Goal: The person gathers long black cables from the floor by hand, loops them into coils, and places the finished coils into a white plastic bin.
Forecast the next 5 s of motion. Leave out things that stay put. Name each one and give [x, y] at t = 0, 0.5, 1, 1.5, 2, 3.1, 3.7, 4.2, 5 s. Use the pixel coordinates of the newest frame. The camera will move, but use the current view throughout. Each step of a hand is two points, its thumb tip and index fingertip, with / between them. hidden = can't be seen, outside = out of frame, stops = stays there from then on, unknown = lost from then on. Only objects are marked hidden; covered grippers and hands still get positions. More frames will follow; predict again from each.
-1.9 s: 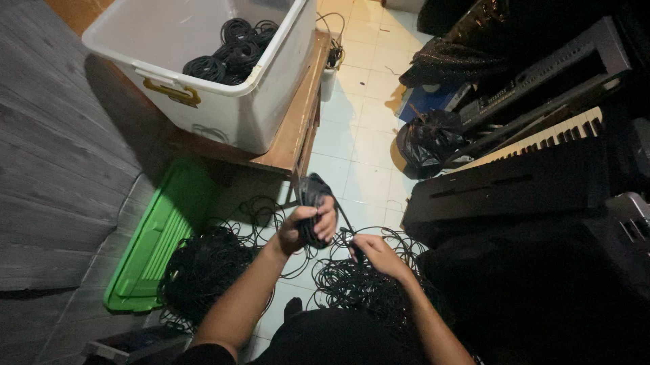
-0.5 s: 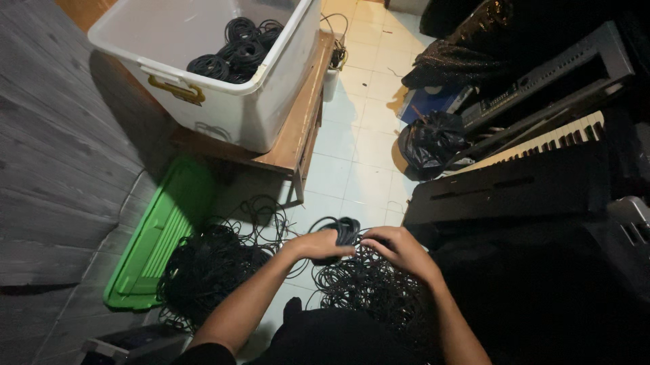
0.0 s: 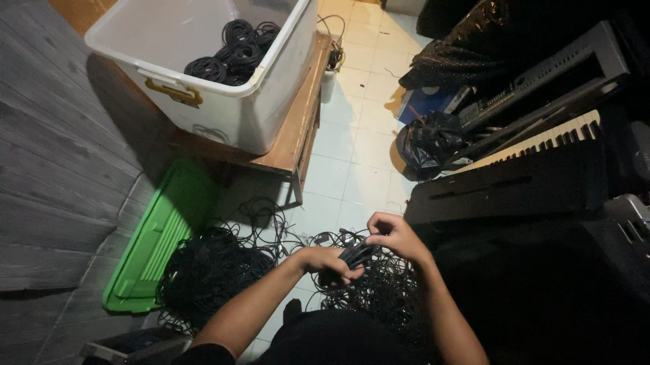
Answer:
coiled black cable: [348, 260] [332, 218] [304, 195] [292, 188] [327, 215] [347, 262] [312, 233] [309, 231] [287, 198]
left hand: [352, 278]/[348, 277] [327, 232]/[326, 235] [313, 192]/[315, 196] [322, 194]/[313, 194] [354, 241]/[328, 236] [344, 283]/[347, 283] [300, 236]/[306, 243] [302, 240]/[307, 244] [279, 199]/[285, 206]
right hand: [367, 241]/[375, 237] [357, 231]/[355, 244] [352, 245]/[352, 246] [352, 262]/[349, 247] [354, 260]/[354, 255] [360, 246]/[353, 252] [343, 260]/[341, 272] [343, 255]/[337, 246] [363, 238]/[361, 237]

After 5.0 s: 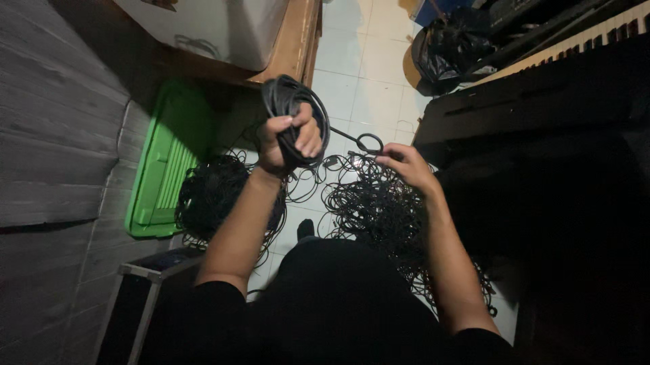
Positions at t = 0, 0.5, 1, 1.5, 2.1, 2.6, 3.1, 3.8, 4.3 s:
coiled black cable: [295, 117] [312, 114] [334, 116] [351, 113] [346, 121] [338, 121] [332, 117] [333, 125] [342, 121]
left hand: [286, 116]/[293, 125] [313, 119]/[315, 127] [357, 131]/[361, 125] [376, 144]/[379, 125] [364, 139]/[363, 139] [355, 133]/[354, 131] [352, 126]/[351, 125] [352, 134]/[352, 134] [375, 136]/[369, 132]
right hand: [378, 159]/[376, 158] [393, 146]/[384, 142] [396, 117]/[390, 127] [389, 120]/[392, 128] [389, 136]/[389, 140] [382, 142]/[382, 141] [376, 133]/[372, 134] [362, 152]/[361, 153] [379, 130]/[378, 137]

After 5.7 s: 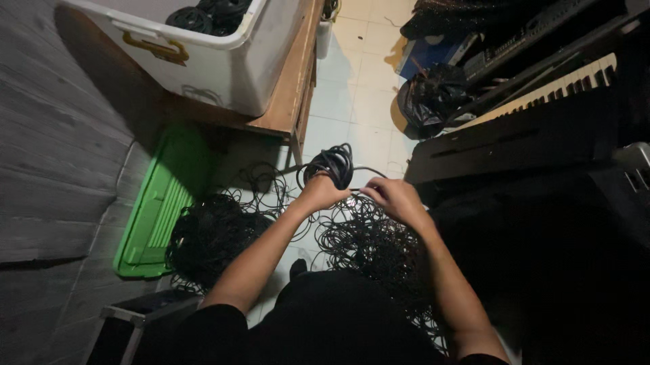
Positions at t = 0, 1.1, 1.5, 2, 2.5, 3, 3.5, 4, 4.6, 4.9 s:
coiled black cable: [330, 168] [327, 167] [329, 169] [333, 173] [330, 177] [318, 175] [324, 173] [329, 165] [330, 147] [326, 150]
left hand: [349, 193]/[333, 194] [347, 193]/[333, 190] [345, 196]/[330, 194] [348, 200]/[343, 188] [346, 203]/[335, 195] [336, 198]/[322, 189] [339, 200]/[323, 198] [348, 189]/[338, 186] [351, 169]/[353, 153] [351, 171]/[350, 156]
right hand: [362, 191]/[367, 191] [374, 178]/[374, 186] [386, 179]/[386, 182] [369, 188]/[369, 193] [378, 198]/[373, 196] [387, 189]/[382, 195] [410, 192]/[404, 192] [359, 199]/[367, 191] [385, 173]/[389, 169] [389, 156]/[390, 157]

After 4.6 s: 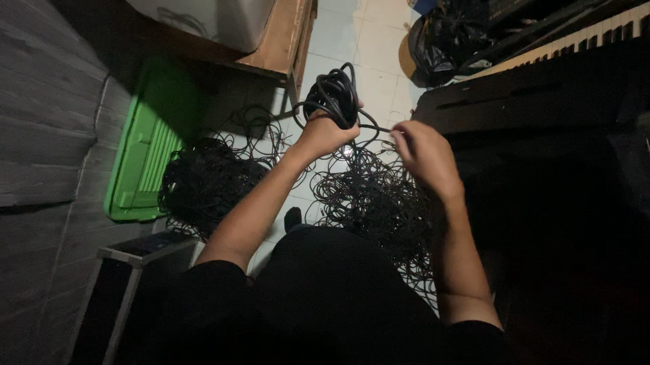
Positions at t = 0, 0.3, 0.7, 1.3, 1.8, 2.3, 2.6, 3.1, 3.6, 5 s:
coiled black cable: [333, 99] [328, 103] [335, 111] [341, 116] [336, 108] [332, 113] [327, 115] [326, 118] [340, 119] [312, 94]
left hand: [355, 126]/[358, 108] [355, 128]/[354, 110] [362, 133]/[355, 114] [361, 129]/[361, 112] [360, 130]/[361, 115] [361, 130]/[357, 112] [360, 132]/[353, 118] [354, 142]/[348, 125] [356, 130]/[358, 122] [343, 113]/[334, 101]
right hand: [393, 133]/[398, 128] [399, 113]/[400, 114] [416, 99]/[410, 110] [416, 112]/[411, 111] [377, 144]/[365, 124] [371, 119]/[375, 114] [373, 121]/[378, 120] [375, 129]/[377, 136] [391, 118]/[389, 132] [408, 132]/[414, 108]

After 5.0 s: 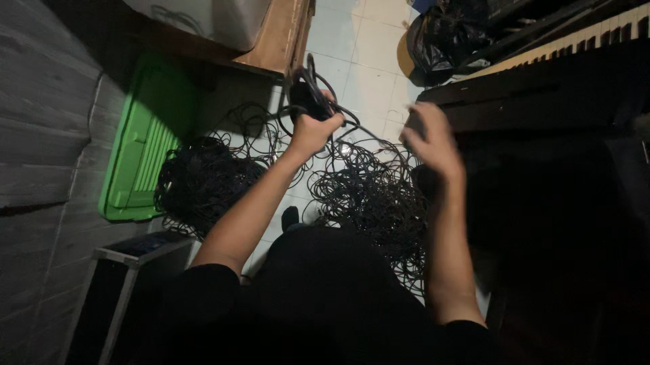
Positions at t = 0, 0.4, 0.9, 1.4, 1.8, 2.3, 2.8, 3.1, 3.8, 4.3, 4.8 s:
coiled black cable: [309, 96] [301, 95] [284, 79] [309, 93] [283, 84] [257, 77] [282, 72] [305, 88] [239, 75] [290, 82] [280, 84]
left hand: [340, 116]/[331, 103] [326, 117]/[318, 123] [308, 103]/[300, 93] [340, 115]/[331, 115] [310, 108]/[298, 110] [283, 97]/[272, 97] [313, 101]/[304, 91] [334, 110]/[325, 106] [264, 89]/[260, 95] [323, 108]/[312, 101] [311, 108]/[296, 108]
right hand: [406, 135]/[412, 111] [388, 126]/[384, 120] [478, 128]/[473, 129] [353, 135]/[357, 128] [418, 122]/[417, 121] [521, 134]/[513, 134] [456, 143]/[459, 139] [338, 147]/[343, 135] [557, 138]/[554, 161] [418, 138]/[424, 128] [443, 128]/[441, 138]

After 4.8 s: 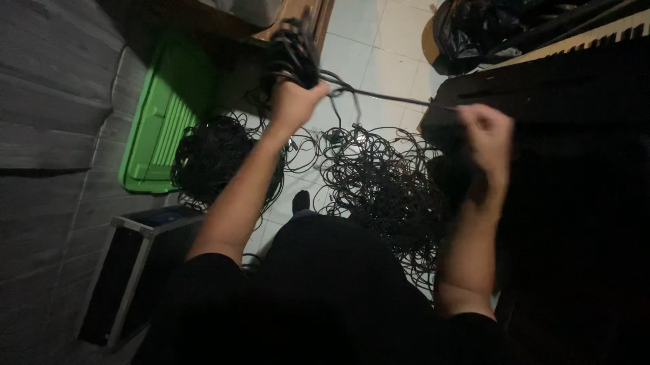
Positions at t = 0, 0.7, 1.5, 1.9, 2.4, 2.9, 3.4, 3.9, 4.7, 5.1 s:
coiled black cable: [295, 57] [302, 67] [253, 54] [276, 49] [314, 53] [306, 47] [281, 49] [322, 45] [267, 51] [313, 51]
left hand: [325, 84]/[310, 83] [334, 101]/[328, 87] [278, 64]/[275, 61] [306, 81]/[294, 64] [348, 81]/[336, 78] [339, 76]/[331, 92] [304, 65]/[302, 67] [354, 73]/[344, 63] [293, 73]/[288, 70] [344, 84]/[336, 71]
right hand: [462, 109]/[459, 121] [480, 134]/[477, 131] [527, 131]/[519, 127] [544, 139]/[540, 139] [368, 112]/[376, 104] [361, 95]/[360, 99] [581, 104]/[581, 125] [359, 111]/[364, 88] [578, 100]/[565, 113] [415, 107]/[434, 78]

